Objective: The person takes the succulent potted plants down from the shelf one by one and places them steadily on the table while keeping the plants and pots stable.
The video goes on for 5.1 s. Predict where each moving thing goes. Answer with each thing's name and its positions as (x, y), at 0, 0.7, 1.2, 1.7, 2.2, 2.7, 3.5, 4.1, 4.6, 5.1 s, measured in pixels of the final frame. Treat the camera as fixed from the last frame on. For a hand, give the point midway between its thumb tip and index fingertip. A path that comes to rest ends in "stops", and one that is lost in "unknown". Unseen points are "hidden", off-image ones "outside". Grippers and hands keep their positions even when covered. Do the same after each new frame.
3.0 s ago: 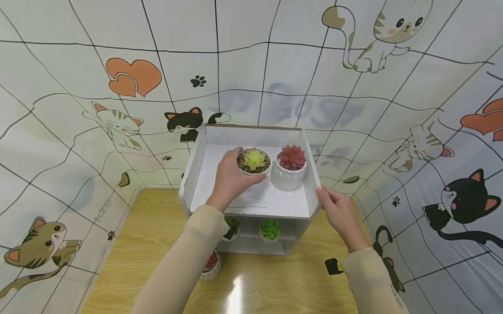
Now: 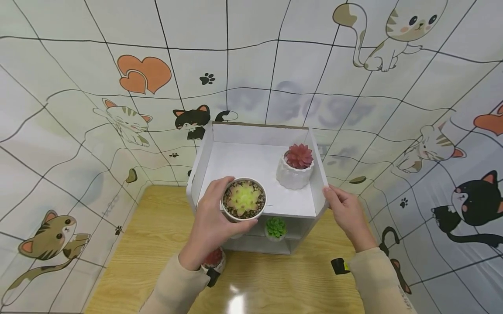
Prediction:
yellow-green succulent in a round white pot: (244, 201) (241, 211) (239, 217) (241, 222) (244, 229) (245, 235) (249, 243) (249, 249) (247, 252) (246, 254)
left hand: (249, 200) (246, 211) (245, 217) (246, 223) (248, 230) (250, 236) (254, 245) (254, 250) (252, 252) (251, 254)

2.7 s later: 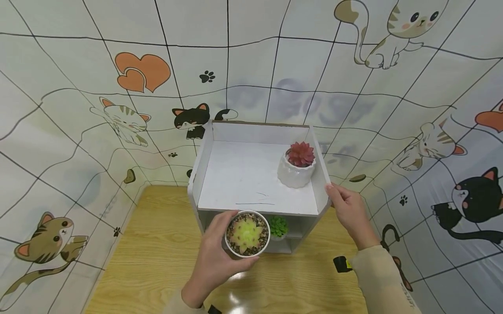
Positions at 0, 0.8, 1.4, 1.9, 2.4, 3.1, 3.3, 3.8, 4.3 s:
yellow-green succulent in a round white pot: (248, 235) (251, 243) (251, 249) (249, 252) (248, 254) (246, 257) (246, 258) (247, 260) (250, 262)
left hand: (253, 236) (256, 245) (257, 250) (254, 252) (253, 254) (251, 257) (250, 257) (251, 260) (253, 261)

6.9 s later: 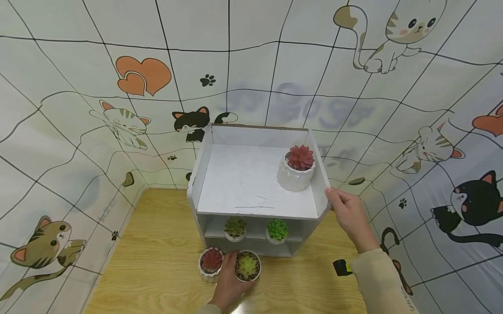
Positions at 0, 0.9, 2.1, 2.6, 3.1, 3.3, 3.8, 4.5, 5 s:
left hand: (250, 267) (251, 263) (250, 261) (249, 258) (251, 254) (247, 250) (237, 236) (221, 223) (211, 206)

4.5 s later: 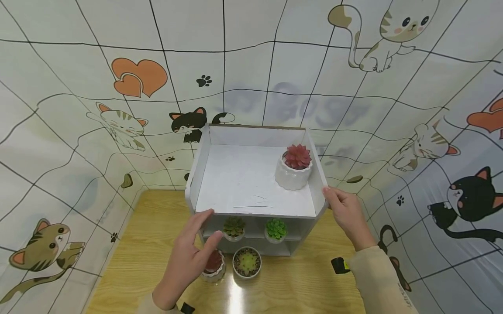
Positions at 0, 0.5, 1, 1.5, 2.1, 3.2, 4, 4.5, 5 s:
left hand: (219, 222) (209, 206) (200, 194) (194, 185) (196, 178) stops
right hand: (326, 186) (326, 186) (326, 186) (326, 186) (326, 187) (325, 186) (324, 177) (317, 165) (308, 157)

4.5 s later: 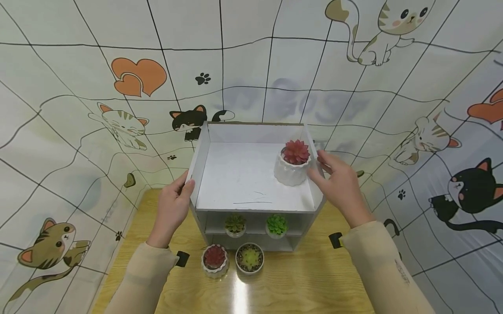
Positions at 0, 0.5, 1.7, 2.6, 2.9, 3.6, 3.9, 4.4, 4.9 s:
right hand: (317, 160) (308, 153) (294, 159) (290, 166) stops

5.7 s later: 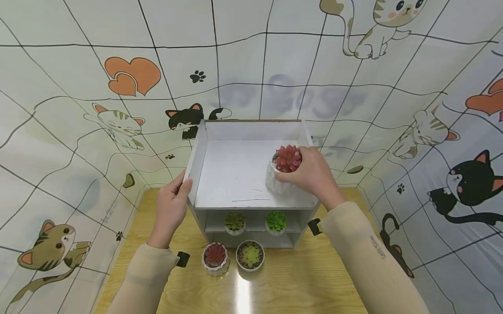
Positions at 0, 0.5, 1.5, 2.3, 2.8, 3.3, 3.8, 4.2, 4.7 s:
red spiky succulent in a large textured white pot: (284, 170) (289, 176) (294, 195) (299, 207) (300, 218) (301, 228) (301, 235) (300, 241) (299, 245)
right hand: (287, 168) (292, 174) (296, 195) (300, 204) (301, 215) (302, 225) (302, 232) (301, 238) (301, 241)

